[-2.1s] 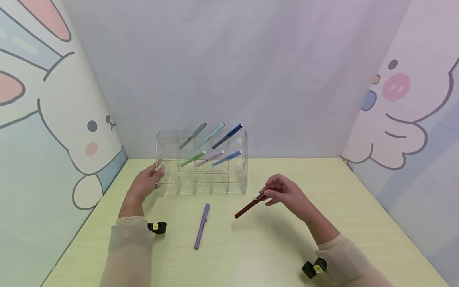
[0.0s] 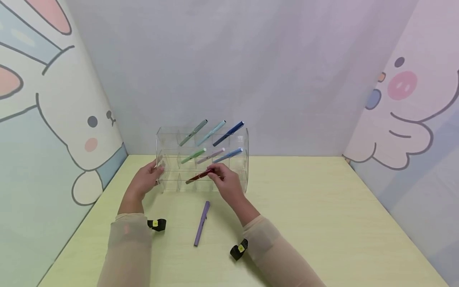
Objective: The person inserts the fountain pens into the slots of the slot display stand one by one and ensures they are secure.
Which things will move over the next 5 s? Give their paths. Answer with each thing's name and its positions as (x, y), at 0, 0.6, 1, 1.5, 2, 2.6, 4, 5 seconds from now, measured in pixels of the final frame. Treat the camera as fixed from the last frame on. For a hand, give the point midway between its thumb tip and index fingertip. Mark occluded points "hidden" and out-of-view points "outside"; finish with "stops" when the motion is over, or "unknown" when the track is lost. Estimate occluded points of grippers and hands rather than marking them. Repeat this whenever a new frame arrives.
purple fountain pen: (202, 224) (202, 224) (202, 224) (202, 224) (202, 224) (202, 224) (211, 205) (224, 169)
right hand: (207, 173) (201, 177) (201, 177) (220, 167) (215, 193) (205, 215) (217, 196) (229, 164)

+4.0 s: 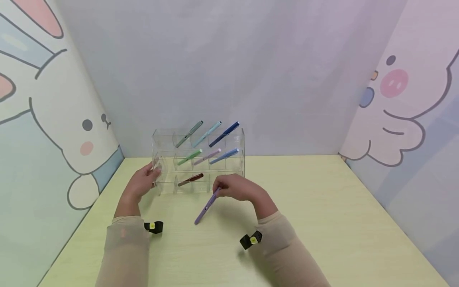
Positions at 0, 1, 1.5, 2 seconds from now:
purple fountain pen: (208, 206) (220, 169) (213, 177) (207, 179)
right hand: (214, 196) (225, 165) (219, 173) (212, 178)

